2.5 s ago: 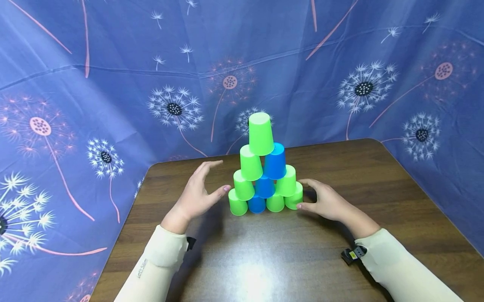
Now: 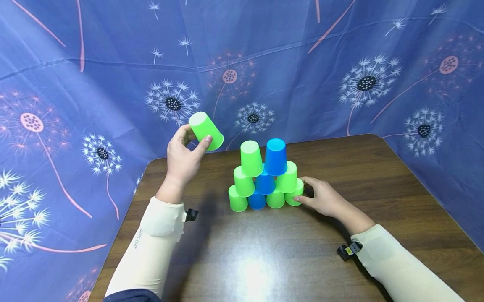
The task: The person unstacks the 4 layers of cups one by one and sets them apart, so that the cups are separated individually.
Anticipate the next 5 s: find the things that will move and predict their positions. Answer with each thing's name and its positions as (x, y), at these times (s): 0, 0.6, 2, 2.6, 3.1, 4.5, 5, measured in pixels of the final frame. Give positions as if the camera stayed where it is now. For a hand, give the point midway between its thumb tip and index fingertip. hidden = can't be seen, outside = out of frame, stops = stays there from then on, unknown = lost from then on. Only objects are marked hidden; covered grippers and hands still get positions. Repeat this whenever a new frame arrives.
green plastic cup: (206, 131) (187, 153) (180, 175) stops
left hand: (208, 132) (188, 154) (180, 175) (180, 177) (178, 169) (247, 152) (256, 157)

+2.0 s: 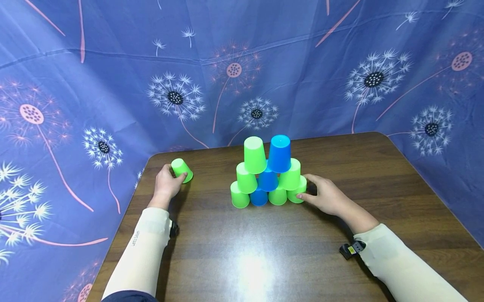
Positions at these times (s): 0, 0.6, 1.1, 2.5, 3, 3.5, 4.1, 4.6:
green plastic cup: (255, 155) (255, 155) (255, 155) (255, 155) (255, 154) (248, 150) (226, 144) (214, 153)
left hand: (182, 171) (181, 173) (180, 165) (251, 149) (260, 154) (251, 148) (228, 143) (215, 151)

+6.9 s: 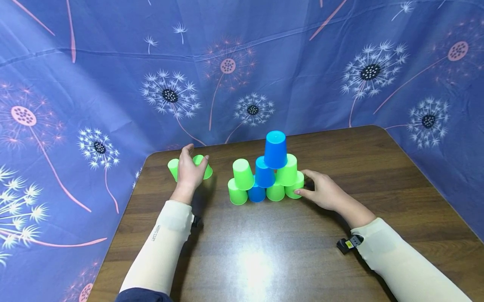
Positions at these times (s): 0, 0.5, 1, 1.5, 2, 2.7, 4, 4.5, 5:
blue plastic cup: (275, 149) (275, 149) (275, 149) (275, 149) (276, 149) (266, 144) (180, 157) (166, 172) (161, 182)
left hand: (203, 150) (219, 136) (249, 135) (272, 140) (280, 143) (269, 138) (176, 151) (164, 168) (159, 179)

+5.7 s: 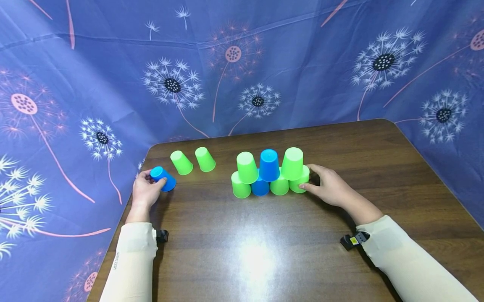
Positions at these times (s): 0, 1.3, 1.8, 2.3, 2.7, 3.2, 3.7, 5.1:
green plastic cup: (247, 167) (247, 167) (247, 167) (247, 167) (247, 167) (249, 168) (250, 166) (218, 157)
left hand: (160, 175) (178, 145) (208, 145) (226, 149) (238, 153) (251, 159) (253, 161) (220, 150)

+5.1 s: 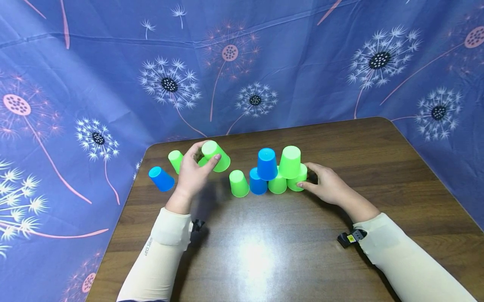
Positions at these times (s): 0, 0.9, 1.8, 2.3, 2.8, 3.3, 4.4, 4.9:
green plastic cup: (216, 156) (195, 165) (188, 173) stops
left hand: (218, 150) (198, 158) (189, 167) (187, 167) (188, 168) (187, 165) (221, 151) (248, 155)

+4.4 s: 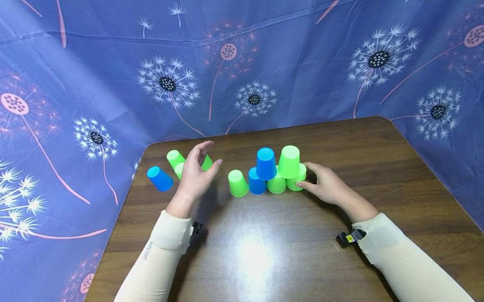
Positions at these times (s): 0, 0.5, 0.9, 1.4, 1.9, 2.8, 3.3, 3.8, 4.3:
blue plastic cup: (266, 164) (266, 164) (266, 164) (266, 163) (265, 162) (240, 152) (216, 154) (194, 161) (176, 171)
left hand: (220, 151) (246, 155) (263, 158) (270, 158) (271, 158) (243, 147) (218, 150) (195, 157) (176, 166)

